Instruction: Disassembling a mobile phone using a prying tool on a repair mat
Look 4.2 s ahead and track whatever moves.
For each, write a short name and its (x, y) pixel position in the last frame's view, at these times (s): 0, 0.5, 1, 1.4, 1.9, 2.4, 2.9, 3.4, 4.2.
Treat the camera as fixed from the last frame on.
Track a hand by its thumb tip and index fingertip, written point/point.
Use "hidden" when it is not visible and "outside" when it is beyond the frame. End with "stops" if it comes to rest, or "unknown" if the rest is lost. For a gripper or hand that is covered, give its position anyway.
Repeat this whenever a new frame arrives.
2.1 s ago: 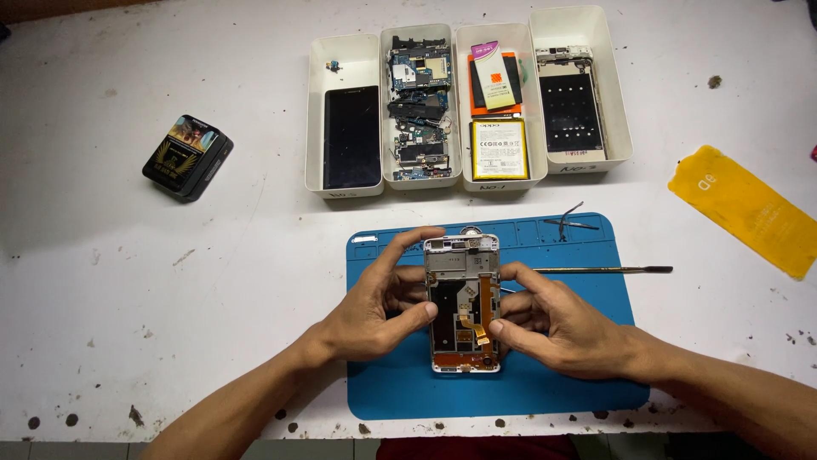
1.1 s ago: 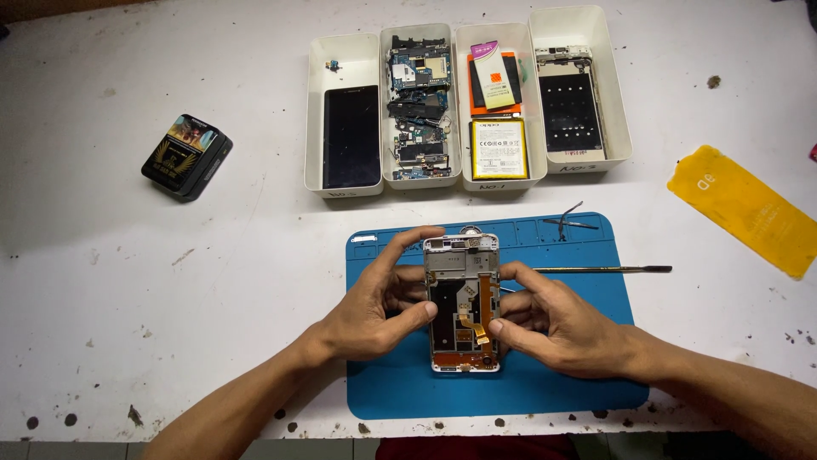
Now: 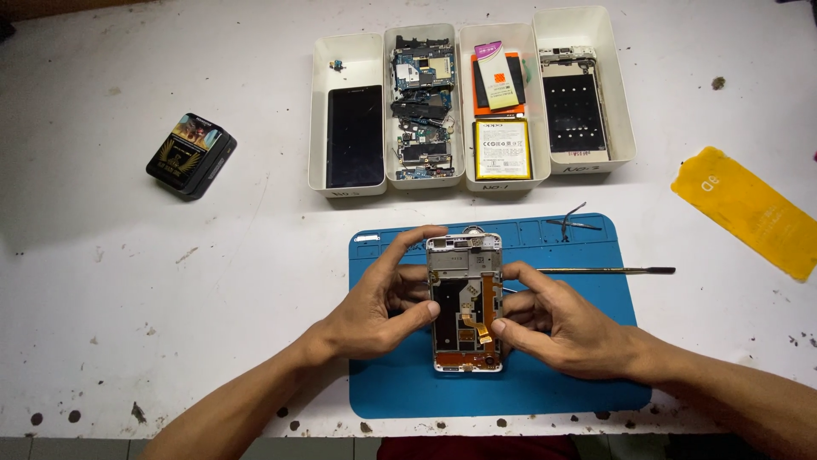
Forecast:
left hand: (436, 306)/(447, 234) (436, 299)/(437, 213) (438, 300)/(442, 218) (439, 299)/(443, 217) (437, 299)/(441, 216) (436, 295)/(437, 215) (436, 297)/(431, 223) (433, 300)/(439, 231) (440, 311)/(442, 243)
right hand: (493, 327)/(479, 291) (499, 318)/(486, 278) (498, 319)/(486, 279) (499, 320)/(486, 278) (499, 319)/(485, 278) (507, 309)/(496, 237) (501, 317)/(490, 271) (505, 306)/(491, 271) (470, 250)/(465, 239)

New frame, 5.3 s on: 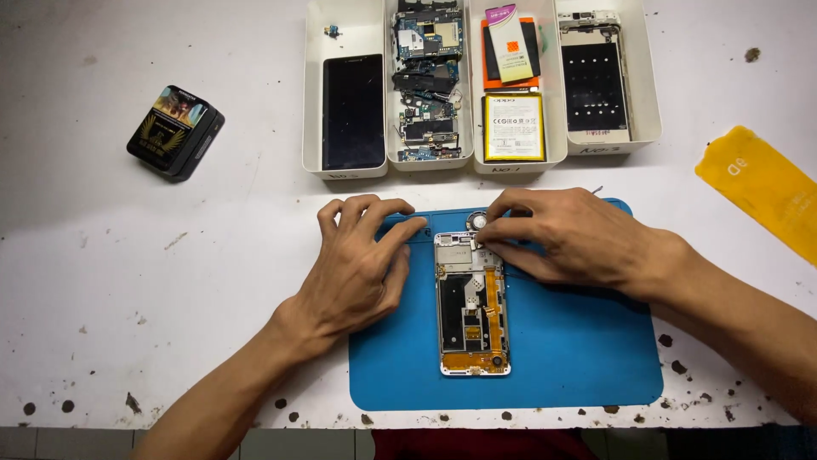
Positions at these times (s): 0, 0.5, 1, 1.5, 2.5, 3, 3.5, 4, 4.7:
white opened phone: (471, 303) (471, 303) (472, 303) (472, 303) (472, 305) (473, 305) (475, 316) stops
left hand: (398, 244)/(421, 224) (402, 246)/(425, 230) (410, 255)/(430, 238) (414, 255)/(431, 240) (416, 253)/(427, 233) (435, 265)/(439, 241) (441, 279)/(444, 241) (450, 287)/(450, 252) (442, 281)/(450, 256)
right hand: (497, 242)/(486, 241) (518, 237)/(498, 211) (498, 279)/(476, 244) (501, 279)/(476, 247) (502, 284)/(477, 250) (500, 280)/(478, 248) (502, 278)/(496, 251) (538, 284)/(528, 260) (487, 274)/(483, 271)

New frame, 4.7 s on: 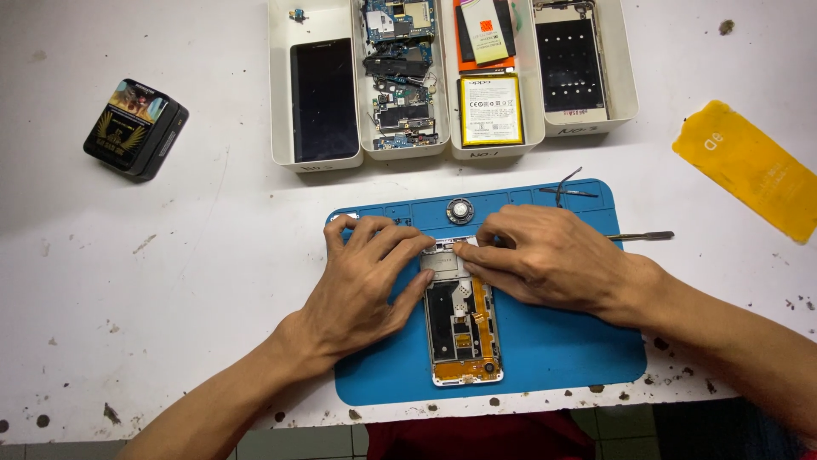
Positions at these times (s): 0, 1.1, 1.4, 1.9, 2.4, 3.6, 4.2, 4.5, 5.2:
white opened phone: (461, 309) (460, 310) (460, 310) (460, 310) (459, 310) (460, 310) (462, 314) (460, 313) (475, 280)
left hand: (424, 271)/(430, 244) (425, 270)/(434, 247) (406, 251)/(424, 233) (397, 259)/(423, 245) (403, 273)/(429, 267) (424, 319)/(434, 316) (432, 330)/(430, 322) (433, 338)/(429, 324) (424, 275)/(429, 256)
right hand: (468, 261)/(464, 258) (468, 229)/(467, 228) (499, 218)/(494, 211) (510, 280)/(484, 259) (498, 301)/(476, 267) (503, 359)/(493, 329) (506, 356)/(492, 324) (508, 353)/(489, 329) (518, 330)/(513, 310)

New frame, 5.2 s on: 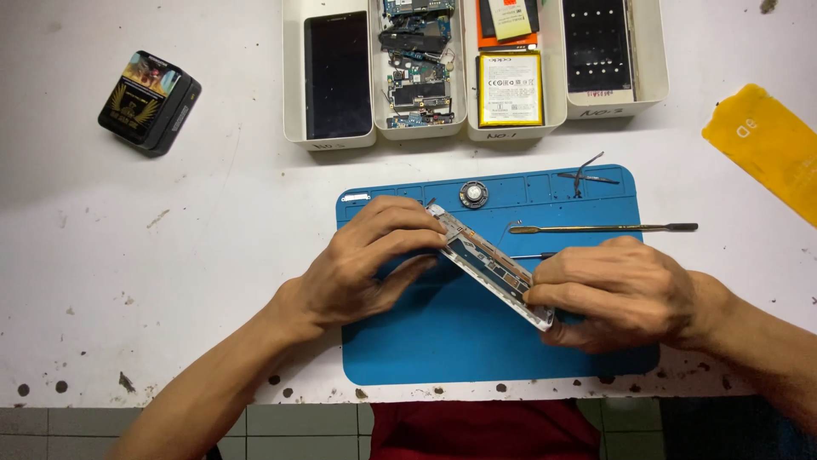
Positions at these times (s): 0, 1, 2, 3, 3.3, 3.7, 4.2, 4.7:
white opened phone: (490, 266) (490, 275) (490, 271) (478, 265) (448, 278) (432, 266) (423, 274) (424, 274)
left hand: (438, 259)/(444, 240) (426, 260)/(417, 241) (429, 270)/(413, 240) (438, 281)/(429, 193) (442, 284)/(423, 184) (443, 285)/(457, 202) (450, 288)/(476, 214) (447, 282)/(480, 219)
right hand: (533, 318)/(529, 297) (541, 293)/(536, 283) (539, 304)/(558, 299) (509, 313)/(534, 306) (531, 342)/(523, 303) (581, 244)/(565, 213) (585, 232)/(570, 212) (569, 251)/(545, 234)

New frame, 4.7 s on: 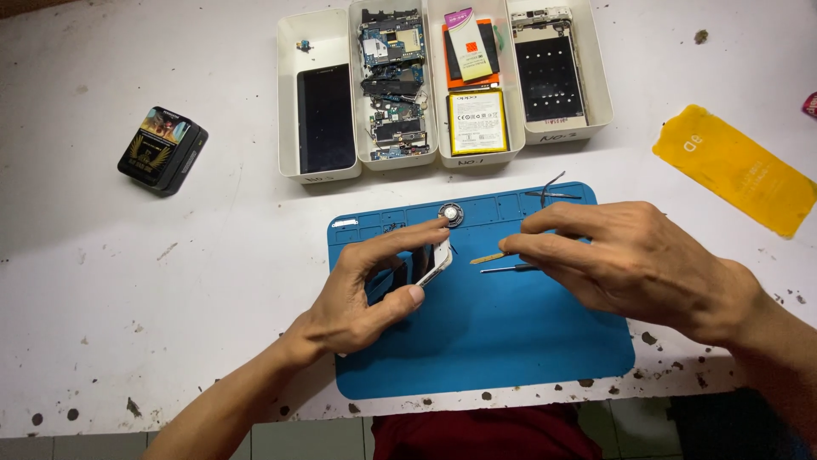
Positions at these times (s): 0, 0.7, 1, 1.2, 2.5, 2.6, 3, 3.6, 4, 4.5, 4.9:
white opened phone: (398, 284) (415, 282) (420, 282) (419, 284) (424, 291) (425, 291) (429, 296) stops
metal prying tool: (562, 239) (578, 243) (578, 250) (578, 252) (604, 246) (609, 249) (630, 273) (603, 288) (608, 279) (592, 282) (589, 284)
left hand: (420, 290)/(447, 233) (448, 291)/(483, 250) (446, 293)/(482, 252) (448, 296)/(484, 254) (448, 304)/(488, 257) (449, 302)/(487, 254) (455, 301)/(488, 253) (459, 297)/(485, 247) (466, 300)/(485, 258) stops
right hand: (529, 258)/(505, 243) (533, 259)/(500, 248) (516, 277)/(487, 256) (523, 270)/(485, 262) (528, 264)/(496, 268) (532, 258)/(498, 261) (527, 254)/(507, 258) (535, 262)/(492, 246) (511, 271)/(501, 254) (505, 277)/(497, 260) (503, 281)/(498, 256)

